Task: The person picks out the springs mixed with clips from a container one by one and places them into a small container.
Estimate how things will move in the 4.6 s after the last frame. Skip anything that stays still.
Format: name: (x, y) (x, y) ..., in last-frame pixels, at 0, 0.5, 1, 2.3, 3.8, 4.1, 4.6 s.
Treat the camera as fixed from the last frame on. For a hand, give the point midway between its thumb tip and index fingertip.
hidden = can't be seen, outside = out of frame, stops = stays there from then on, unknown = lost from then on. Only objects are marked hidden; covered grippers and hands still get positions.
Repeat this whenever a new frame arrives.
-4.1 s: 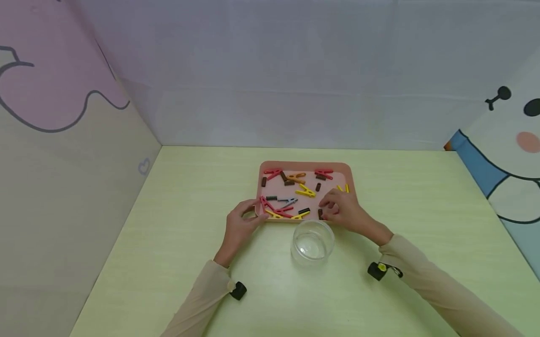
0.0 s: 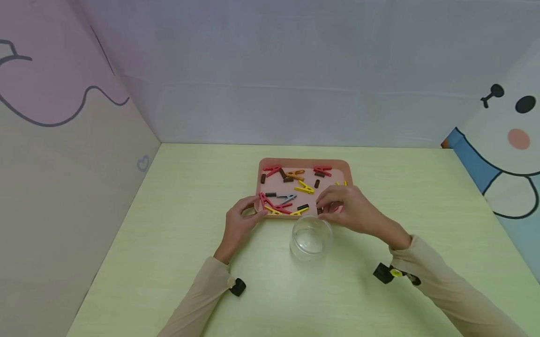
dark brown spring: (320, 211) (314, 219) (309, 227) (295, 237) stops
right hand: (316, 216) (310, 224) (305, 231) (302, 230) (305, 200) stops

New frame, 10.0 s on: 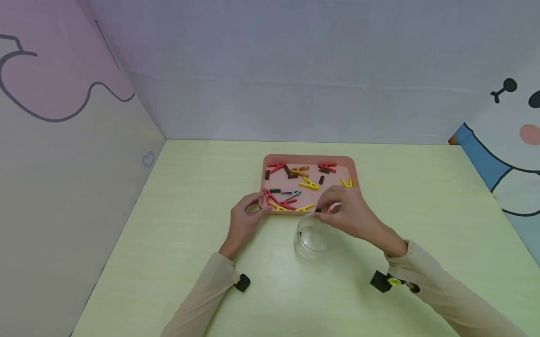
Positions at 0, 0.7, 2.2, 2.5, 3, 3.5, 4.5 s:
black spring: (318, 211) (306, 240) hidden hidden hidden hidden hidden
right hand: (314, 215) (311, 223) (322, 202) (323, 199) (325, 194) stops

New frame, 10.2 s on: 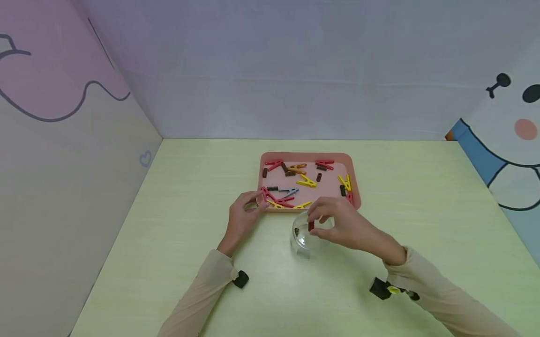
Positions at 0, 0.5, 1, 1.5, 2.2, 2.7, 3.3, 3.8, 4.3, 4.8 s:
dark red spring: (311, 226) (299, 236) stops
right hand: (307, 229) (304, 232) (306, 226) (315, 217) (325, 210) (333, 202) (333, 196) (337, 192) stops

